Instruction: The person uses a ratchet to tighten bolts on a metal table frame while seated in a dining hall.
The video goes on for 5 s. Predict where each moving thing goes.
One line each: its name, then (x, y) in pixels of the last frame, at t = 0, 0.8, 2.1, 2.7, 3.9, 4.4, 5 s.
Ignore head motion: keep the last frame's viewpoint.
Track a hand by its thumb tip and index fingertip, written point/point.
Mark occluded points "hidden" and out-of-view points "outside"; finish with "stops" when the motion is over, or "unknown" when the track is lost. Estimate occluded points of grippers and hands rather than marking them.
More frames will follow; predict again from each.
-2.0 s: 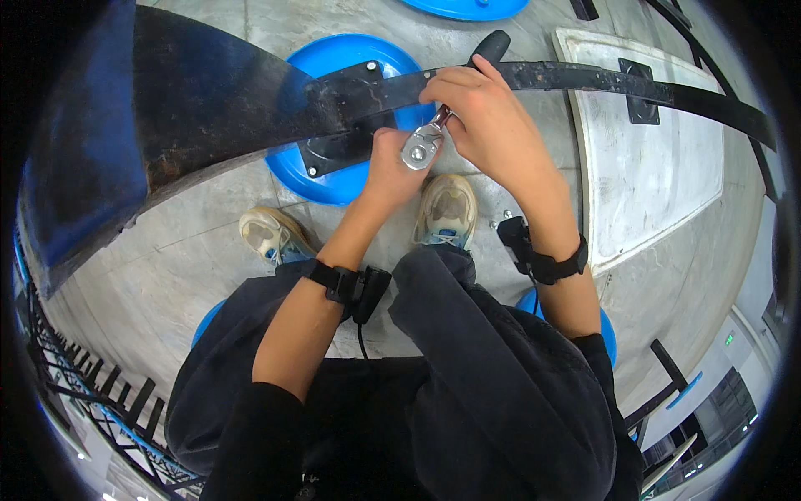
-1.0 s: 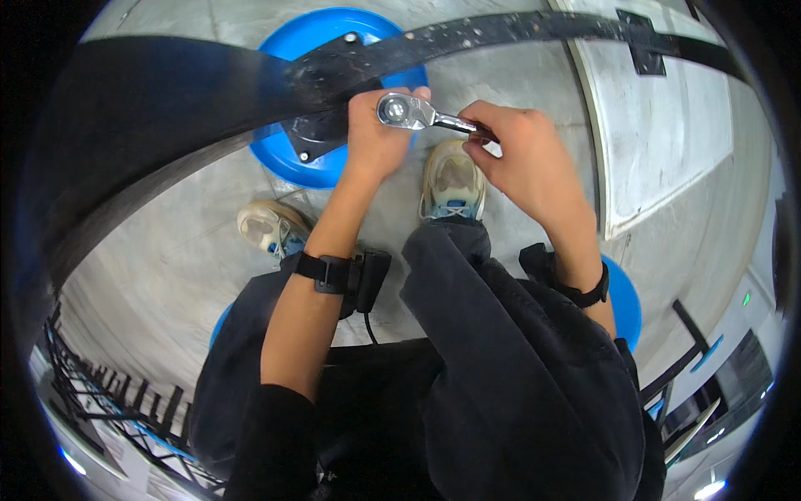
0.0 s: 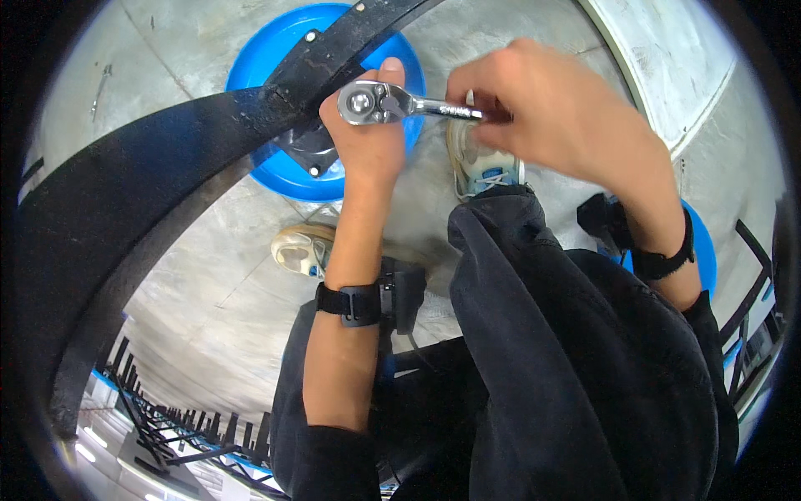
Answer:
chrome ratchet wrench with black handle and socket extension: (453, 110) (437, 140) (463, 103) (436, 90) (412, 47) (423, 69) (448, 147)
left hand: (401, 74)/(402, 90) (383, 70)/(385, 117) (435, 82)/(425, 115) (409, 79)/(405, 115) (418, 79)/(408, 97) (389, 79)/(386, 98) (384, 81)/(389, 116)
right hand: (495, 122)/(488, 111) (458, 150)/(449, 132) (484, 105)/(462, 96) (454, 87)/(456, 78) (461, 42)/(447, 35) (467, 67)/(464, 60) (489, 149)/(492, 137)

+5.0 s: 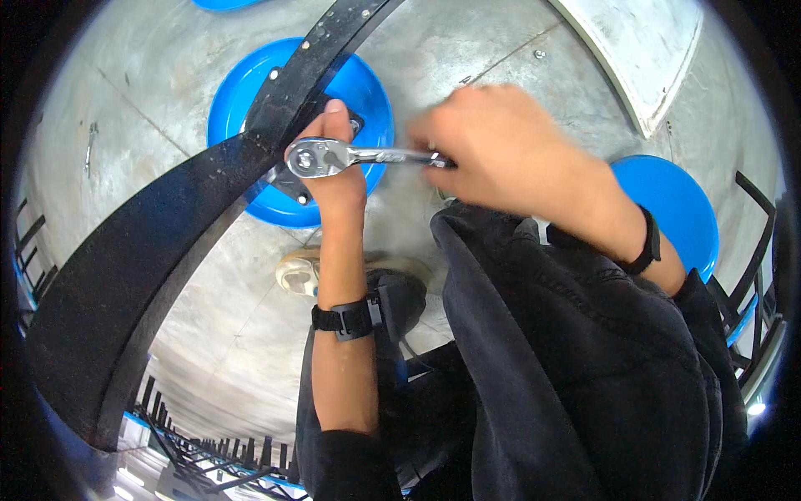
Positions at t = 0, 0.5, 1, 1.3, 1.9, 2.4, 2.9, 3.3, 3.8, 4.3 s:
chrome ratchet wrench with black handle and socket extension: (413, 157) (317, 76) (353, 74) (306, 111) (257, 111) (352, 38) (332, 48) (377, 99) (254, 78) (315, 85)
left hand: (342, 104)/(354, 136) (360, 110)/(356, 122) (376, 111)/(372, 138) (354, 120)/(343, 115) (410, 119)/(398, 119) (391, 113)/(368, 101) (409, 116)/(382, 99) (367, 115)/(361, 117) (388, 123)/(348, 103) (378, 114)/(357, 110)
right hand: (451, 152)/(452, 139) (352, 70)/(334, 53) (364, 61)/(337, 50) (337, 105)/(305, 100) (300, 159)/(285, 152) (312, 122)/(327, 106) (316, 132)/(336, 121) (349, 107)/(371, 99) (282, 145)/(283, 131) (320, 93)/(339, 87)

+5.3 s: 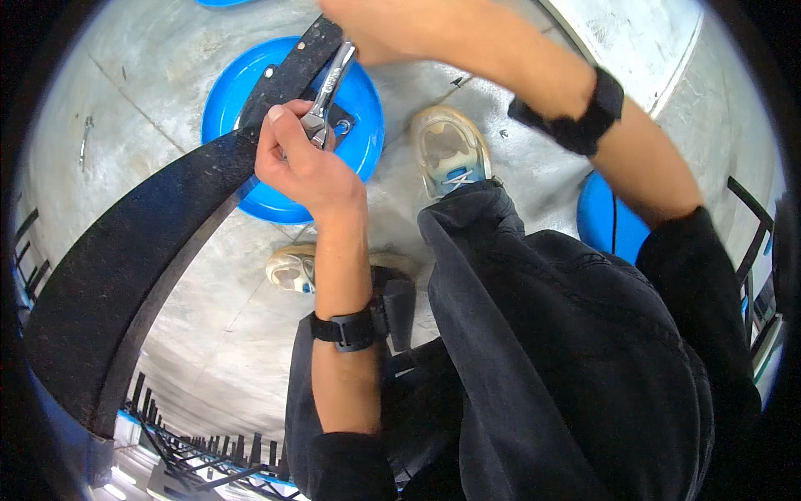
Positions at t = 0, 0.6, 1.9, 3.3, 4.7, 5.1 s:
chrome ratchet wrench with black handle and socket extension: (340, 63) (407, 83) (477, 29) (290, 158) (274, 167) (332, 246)
left hand: (271, 109)/(303, 111) (337, 91)/(355, 107) (388, 47)/(388, 52) (296, 212)/(278, 209) (284, 224)/(281, 213) (271, 223)/(265, 214)
right hand: (360, 31)/(365, 20) (444, 63)/(459, 45) (496, 34)/(517, 28) (319, 105)/(287, 84) (283, 99)/(293, 100) (415, 250)/(413, 225)

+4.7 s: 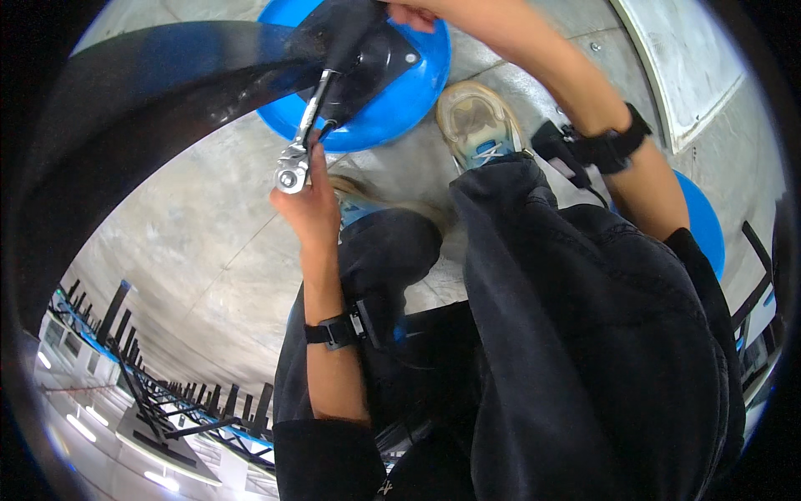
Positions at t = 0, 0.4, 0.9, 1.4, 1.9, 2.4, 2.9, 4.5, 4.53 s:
chrome ratchet wrench with black handle and socket extension: (325, 80) (371, 176) (334, 112) (338, 161) (335, 168) (343, 93) (322, 131) (327, 70) (329, 76)
left hand: (316, 150)/(314, 138) (303, 145)/(297, 136) (304, 146)/(299, 140) (290, 154)/(288, 150) (290, 151)/(292, 146) (316, 143)/(315, 138) (307, 142)/(309, 131) (314, 134)/(306, 118) (316, 135)/(309, 118)
right hand: (366, 4)/(372, 12) (465, 190)/(464, 167) (423, 54)/(424, 48) (424, 146)/(429, 128) (434, 168)/(452, 143) (389, 7)/(402, 14) (422, 68)/(424, 77) outside/(379, 4) outside

